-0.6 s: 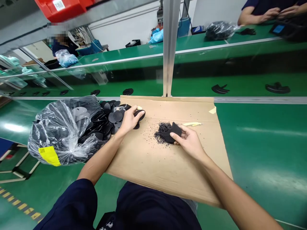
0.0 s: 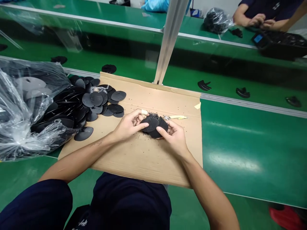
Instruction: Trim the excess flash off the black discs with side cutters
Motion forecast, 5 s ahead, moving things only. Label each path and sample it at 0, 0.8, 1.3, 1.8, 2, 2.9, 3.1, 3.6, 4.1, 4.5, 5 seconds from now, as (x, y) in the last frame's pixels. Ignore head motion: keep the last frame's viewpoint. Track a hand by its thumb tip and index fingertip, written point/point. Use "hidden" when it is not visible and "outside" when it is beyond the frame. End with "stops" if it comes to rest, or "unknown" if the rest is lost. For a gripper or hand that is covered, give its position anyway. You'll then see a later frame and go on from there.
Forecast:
side cutters with pale yellow handles: (173, 118) (173, 118) (173, 118) (173, 118) (173, 118) (173, 118) (173, 118) (173, 118) (165, 122) (162, 128) (162, 129)
curved black plastic piece: (161, 127) (159, 128) (158, 129) (158, 129) (156, 128) (152, 132) (151, 132) (146, 125) (145, 124) (145, 125) (145, 127)
black oval disc: (150, 125) (151, 127) (150, 128) (151, 128) (151, 128) (149, 132) (148, 132) (143, 125) stops
left hand: (149, 124)/(147, 119) (149, 125)/(151, 117) (149, 125)/(151, 118) (150, 125)/(152, 118) (151, 126)/(153, 119) (152, 134)/(156, 128) (153, 133)/(155, 128) (148, 124)/(153, 119) (149, 126)/(151, 121) stops
right hand: (155, 127)/(159, 126) (152, 128)/(156, 127) (152, 129)/(155, 128) (152, 127)/(155, 128) (152, 128)/(154, 129) (153, 133)/(148, 131) (153, 133)/(149, 132) (161, 128)/(165, 114) (163, 126)/(160, 118) (157, 132)/(156, 122) (158, 131)/(156, 122)

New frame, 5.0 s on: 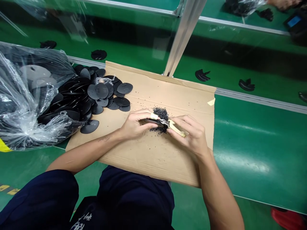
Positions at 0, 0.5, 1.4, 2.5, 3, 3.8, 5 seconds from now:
side cutters with pale yellow handles: (173, 126) (174, 126) (167, 130) (174, 125) (175, 126) (185, 116) (192, 113)
curved black plastic piece: (154, 123) (156, 123) (158, 119) (159, 123) (160, 125) (151, 104) hidden
black oval disc: (151, 122) (153, 123) (155, 119) (157, 124) (159, 126) (148, 107) hidden
left hand: (160, 125)/(161, 120) (160, 126)/(161, 121) (157, 118)/(153, 113) (156, 121)/(160, 118) (156, 123)/(160, 121) (141, 91)/(148, 100) (153, 47)/(153, 52)
right hand: (168, 128)/(166, 118) (168, 127)/(165, 120) (163, 131)/(163, 123) (170, 125)/(170, 118) (169, 128)/(168, 121) (179, 116)/(181, 111) (184, 117)/(185, 112)

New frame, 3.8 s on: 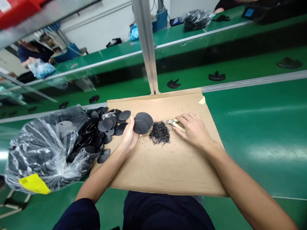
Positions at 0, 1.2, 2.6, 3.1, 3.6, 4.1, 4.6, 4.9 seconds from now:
curved black plastic piece: (144, 122) hidden (114, 95) stops
black oval disc: (141, 125) hidden (114, 96) stops
curved black plastic piece: (174, 84) (174, 84) (184, 82) (172, 122) (168, 127) (168, 128) (165, 132) (164, 135)
black oval disc: hidden hidden hidden hidden hidden (125, 112) (157, 133) (157, 136)
left hand: (133, 115)/(143, 120) (135, 82)/(137, 85) (179, 79)/(186, 79) (160, 122)/(161, 122) (128, 113)/(130, 113) (125, 113)/(126, 110) (156, 130)/(152, 130) (156, 132)/(153, 132)

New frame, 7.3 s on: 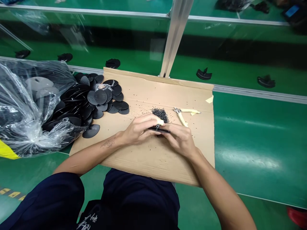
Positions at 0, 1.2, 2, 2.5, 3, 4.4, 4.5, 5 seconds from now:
side cutters with pale yellow handles: (183, 114) (183, 114) (183, 114) (184, 113) (171, 121) stops
curved black plastic piece: (160, 130) (160, 131) (160, 128) (151, 115) (151, 117) (152, 121) stops
black oval disc: (157, 130) (156, 131) (158, 128) (148, 115) (148, 117) stops
left hand: (161, 133)/(166, 123) (161, 136)/(167, 127) (160, 131)/(163, 128) (155, 116)/(155, 111) (156, 119)/(157, 113) (158, 123)/(158, 117) stops
right hand: (162, 130)/(156, 127) (161, 131)/(157, 131) (162, 130)/(161, 130) (180, 115)/(185, 108) (168, 122)/(167, 119) (166, 126)/(167, 119) (167, 126)/(167, 120) (166, 126)/(166, 117)

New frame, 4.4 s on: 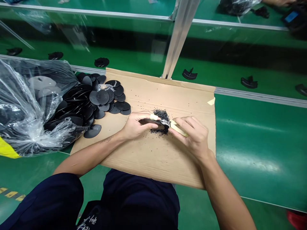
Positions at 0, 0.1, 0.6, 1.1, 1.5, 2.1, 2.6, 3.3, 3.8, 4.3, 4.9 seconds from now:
side cutters with pale yellow handles: (175, 126) (175, 126) (174, 125) (174, 125) (172, 123) (167, 132) (178, 123) (178, 126) (176, 126) stops
curved black plastic piece: (154, 123) (154, 123) (154, 122) (155, 124) (154, 123) (160, 120) (158, 123) (159, 124) stops
black oval disc: (151, 123) (151, 123) (151, 122) (152, 123) (151, 123) (156, 120) (156, 123) (158, 125) (157, 127) stops
left hand: (160, 125)/(160, 119) (160, 125)/(160, 120) (159, 124)/(160, 118) (160, 124)/(160, 119) (159, 123)/(161, 118) (158, 120)/(155, 114) (156, 122)/(160, 118) (156, 122)/(160, 119) stops
right hand: (168, 128)/(169, 122) (169, 128)/(168, 122) (167, 128)/(168, 119) (168, 128)/(168, 121) (168, 124)/(170, 117) (162, 135)/(163, 125) (172, 125)/(175, 116) (171, 127)/(173, 117) (172, 128)/(171, 117) stops

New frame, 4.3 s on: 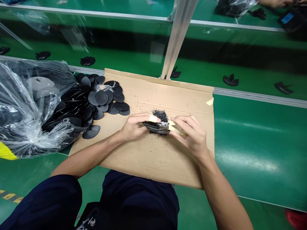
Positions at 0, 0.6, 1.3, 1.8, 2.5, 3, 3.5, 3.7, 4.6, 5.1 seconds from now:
side cutters with pale yellow handles: (174, 127) (174, 127) (174, 123) (181, 118) (188, 121) stops
curved black plastic piece: (157, 127) (158, 126) (158, 127) (151, 111) (149, 68) (135, 67) stops
black oval disc: (155, 128) (156, 128) (156, 127) (147, 113) (145, 69) (133, 68) stops
curved black plastic piece: (175, 74) (175, 74) (175, 74) (175, 74) (175, 74) (166, 70) (155, 64) (162, 62) (181, 129) (177, 132)
black oval disc: hidden hidden hidden hidden hidden hidden hidden hidden (114, 100) (147, 117)
left hand: (155, 124)/(160, 122) (155, 124)/(160, 122) (155, 126)/(163, 122) (136, 95)/(146, 101) (150, 67)/(149, 66) (164, 73)/(162, 68) (161, 54)/(157, 50) (153, 64)/(156, 62) (123, 106)/(118, 100) (148, 116)/(146, 107)
right hand: (169, 130)/(168, 118) (169, 130)/(168, 119) (171, 124)/(171, 116) (177, 119)/(179, 113) (177, 123)/(183, 118) (175, 122)/(181, 118) (177, 120)/(180, 117) (180, 118)/(176, 110) (174, 119)/(174, 121) (170, 123)/(170, 121)

